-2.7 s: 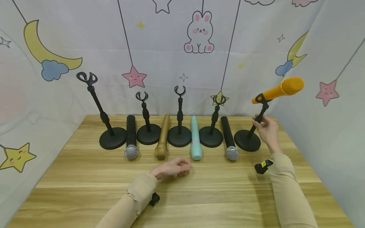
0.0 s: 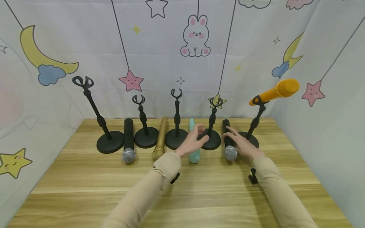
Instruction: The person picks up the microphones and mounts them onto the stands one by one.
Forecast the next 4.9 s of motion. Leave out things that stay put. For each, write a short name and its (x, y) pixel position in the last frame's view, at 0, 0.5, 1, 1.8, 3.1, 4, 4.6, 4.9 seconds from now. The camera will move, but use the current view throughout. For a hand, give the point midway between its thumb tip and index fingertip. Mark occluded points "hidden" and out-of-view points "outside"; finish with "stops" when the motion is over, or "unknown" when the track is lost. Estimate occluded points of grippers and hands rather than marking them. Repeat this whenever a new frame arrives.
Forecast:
black microphone with silver mesh head: (229, 140) (233, 134) (237, 131) (242, 127) (230, 124) (232, 125) stops
black microphone stand with round base: (211, 126) (211, 126) (212, 125) (214, 132) (220, 155) stops
left hand: (203, 130) (205, 128) (209, 118) (215, 126) (218, 147) stops
right hand: (225, 139) (225, 133) (227, 130) (232, 125) (215, 115) stops

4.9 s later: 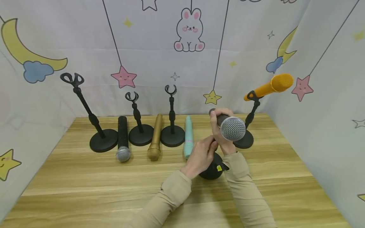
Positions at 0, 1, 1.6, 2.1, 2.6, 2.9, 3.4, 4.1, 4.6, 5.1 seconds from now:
left hand: (214, 143) (213, 144) (214, 145) (216, 142) (215, 141) (214, 144) (214, 154) (212, 156) stops
right hand: (209, 114) (208, 120) (207, 123) (207, 124) unknown

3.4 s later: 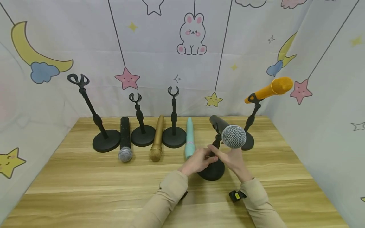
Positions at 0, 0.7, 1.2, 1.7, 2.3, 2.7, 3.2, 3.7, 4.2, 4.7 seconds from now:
right hand: (213, 139) (208, 143) stops

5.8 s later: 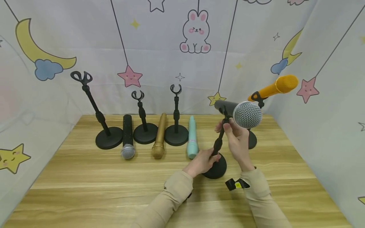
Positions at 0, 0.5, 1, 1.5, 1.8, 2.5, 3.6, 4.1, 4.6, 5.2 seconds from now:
black microphone with silver mesh head: (237, 111) (241, 104) stops
left hand: (216, 156) (219, 145) (218, 142) (218, 143) (216, 151) (215, 157) stops
right hand: (218, 124) (220, 118) (220, 118) (218, 125) (211, 139) (211, 142) stops

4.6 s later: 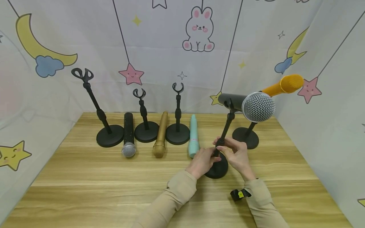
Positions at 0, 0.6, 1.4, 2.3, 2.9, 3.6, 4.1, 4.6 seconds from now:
black microphone with silver mesh head: (246, 104) (246, 104) (246, 103) (250, 91) (249, 81) (247, 77) stops
black microphone stand with round base: (220, 144) (220, 144) (220, 144) (226, 132) (227, 123) (227, 118) stops
left hand: (215, 157) (216, 157) (215, 156) (206, 176) (194, 185) (187, 185) (184, 186) (183, 187)
right hand: (213, 142) (213, 142) (214, 142) (218, 131) (220, 122) (220, 117) stops

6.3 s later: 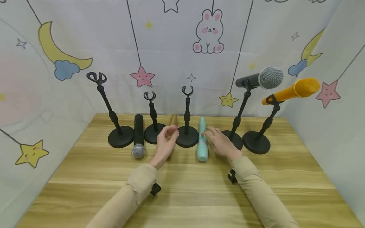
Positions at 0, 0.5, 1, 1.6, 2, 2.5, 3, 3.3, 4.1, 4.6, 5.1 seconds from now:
light teal microphone: (202, 139) (203, 139) (203, 140) (205, 140) (206, 138) (208, 135) (210, 131) (212, 128) (220, 115) (225, 110) (221, 106)
black microphone stand with round base: (187, 120) (187, 120) (187, 120) (187, 120) (187, 120) (187, 120) (189, 122) (190, 123) (194, 132) (198, 139) (202, 143)
left hand: (175, 129) (177, 123) (179, 119) (181, 117) (183, 116) (185, 116) (185, 118) (187, 120) (193, 126) (199, 134) (204, 138)
right hand: (202, 136) (200, 138) (201, 138) (202, 137) (201, 135) (201, 132) (206, 128) (207, 126) (207, 112) (207, 102) (203, 100)

